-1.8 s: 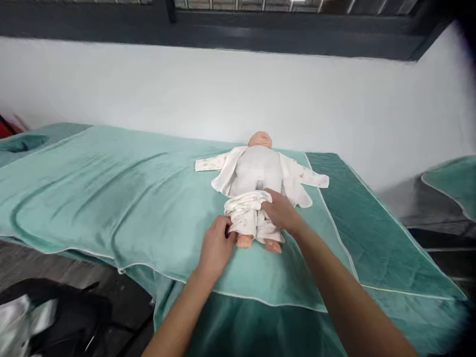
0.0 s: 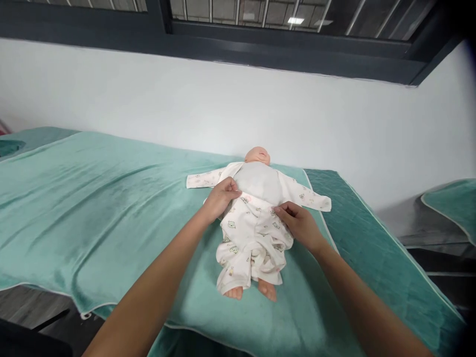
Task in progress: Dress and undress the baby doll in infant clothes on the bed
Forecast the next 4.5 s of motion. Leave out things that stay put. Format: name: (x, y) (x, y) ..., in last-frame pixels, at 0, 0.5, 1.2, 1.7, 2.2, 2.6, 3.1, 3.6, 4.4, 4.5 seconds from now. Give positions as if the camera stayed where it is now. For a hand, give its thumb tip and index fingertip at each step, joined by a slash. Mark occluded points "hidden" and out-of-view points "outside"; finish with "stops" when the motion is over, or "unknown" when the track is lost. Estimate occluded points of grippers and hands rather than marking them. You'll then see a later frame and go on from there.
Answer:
left hand: (242, 192)/(235, 192) (238, 195)/(234, 199) (235, 206)/(236, 200) (235, 201)/(231, 205) (232, 194)/(232, 195) (239, 204)/(240, 204) (239, 204)/(241, 195) (236, 212)/(247, 196) (240, 202)/(245, 197) (241, 201)/(244, 198)
right hand: (275, 207)/(281, 218) (274, 190)/(275, 197) (282, 215)/(281, 212) (280, 216)/(284, 216) (276, 207)/(279, 204) (277, 208)/(279, 206) (275, 207)/(280, 197) (277, 207)/(281, 198) (276, 205)/(278, 196) (277, 203)/(278, 196)

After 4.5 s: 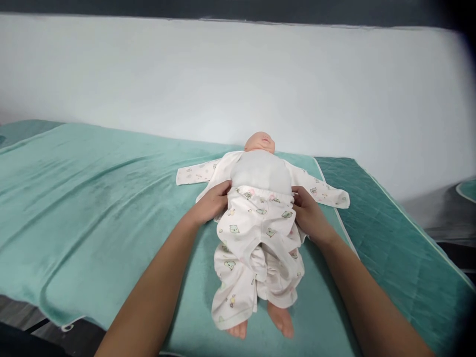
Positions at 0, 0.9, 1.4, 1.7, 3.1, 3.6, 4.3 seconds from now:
white printed baby pants: (259, 249) (261, 250) (260, 250) (258, 250) (257, 249) (258, 242) (259, 239)
left hand: (237, 199)/(241, 196) (234, 199)/(236, 195) (233, 196)/(231, 191) (231, 192)/(230, 189) (243, 186)/(236, 187) (240, 170)/(235, 173) (241, 158)/(236, 167)
right hand: (282, 202)/(283, 192) (284, 203)/(282, 192) (289, 200)/(288, 195) (286, 199)/(288, 195) (282, 191)/(287, 196) (278, 174)/(284, 181) (279, 169)/(283, 173)

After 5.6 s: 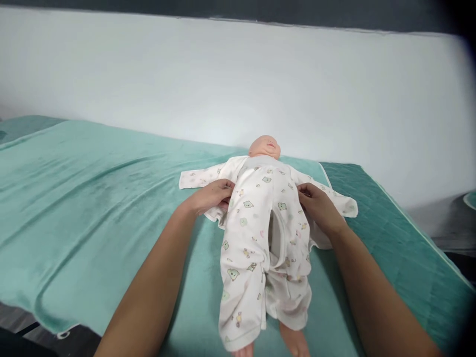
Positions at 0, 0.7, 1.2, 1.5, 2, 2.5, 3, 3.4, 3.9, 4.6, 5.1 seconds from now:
white printed baby pants: (266, 248) (266, 246) (266, 246) (266, 246) (266, 247) (268, 245) (269, 252) (264, 250) (265, 256) stops
left hand: (240, 192)/(238, 192) (239, 202)/(241, 196) (240, 202)/(239, 195) (239, 202)/(237, 194) (235, 196)/(237, 192) (248, 198)/(248, 189) (248, 194)/(248, 187) (250, 196)/(250, 191) (247, 192)/(250, 186) (246, 187)/(249, 181) (244, 191)/(246, 185)
right hand: (293, 191)/(294, 195) (296, 203)/(291, 205) (291, 213)/(286, 200) (289, 212)/(285, 201) (287, 204)/(286, 196) (288, 200)/(283, 195) (286, 198)/(282, 191) (281, 200)/(278, 190) (286, 193)/(283, 187) stops

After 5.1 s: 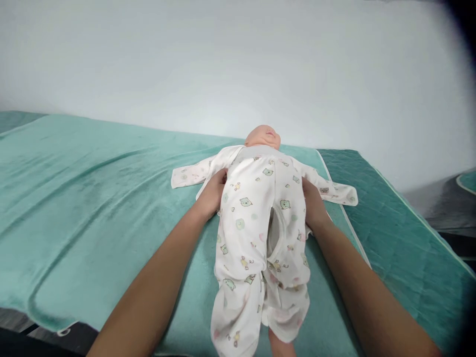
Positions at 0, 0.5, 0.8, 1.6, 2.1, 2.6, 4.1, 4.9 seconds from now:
white printed baby pants: (263, 248) (262, 248) (261, 247) (259, 247) (262, 240) stops
left hand: (240, 181)/(242, 176) (229, 173)/(231, 171) (244, 157)/(244, 159) (248, 165)/(245, 166) (243, 151)/(240, 153) (242, 154)/(252, 154) (235, 158)/(240, 157) (236, 157)/(242, 157)
right hand: (282, 186)/(279, 178) (292, 181)/(293, 177) (297, 164)/(293, 160) (271, 162)/(274, 170) (269, 150)/(275, 158) (275, 155)/(271, 155) (284, 162)/(283, 165) (285, 162)/(283, 163)

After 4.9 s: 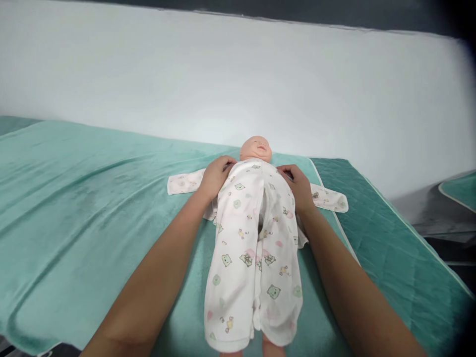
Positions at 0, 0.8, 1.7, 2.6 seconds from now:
left hand: (233, 166)/(239, 166) (229, 174)/(236, 168) outside/(221, 338) (260, 342)/(267, 330)
right hand: (280, 171)/(278, 172) (287, 237)/(282, 227) outside (296, 350)/(289, 344)

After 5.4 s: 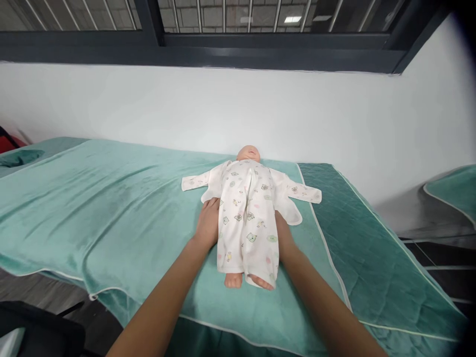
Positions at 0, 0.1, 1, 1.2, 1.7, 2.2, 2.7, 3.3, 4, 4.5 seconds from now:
white printed baby pants: (248, 220) (248, 221) (241, 229) stops
white long-sleeved baby shirt: (251, 188) (251, 188) (251, 188) (248, 193) (248, 195) (248, 195) (243, 194) (246, 201) stops
left hand: (228, 210)/(230, 211) (224, 214)/(226, 218) (209, 216)/(212, 213) (206, 214)/(210, 210) (199, 208)/(198, 204) (199, 208)/(198, 210) (200, 201)/(199, 206) (222, 166)/(221, 171) (237, 156)/(239, 156) (247, 159)/(247, 162)
right hand: (263, 218)/(254, 214) (263, 220)/(253, 214) (272, 230)/(268, 228) (271, 230)/(270, 232) (293, 217)/(297, 214) (297, 201)/(302, 204) (260, 229)/(255, 226) (248, 166)/(255, 173) (255, 161)/(251, 165) (254, 161)/(251, 161)

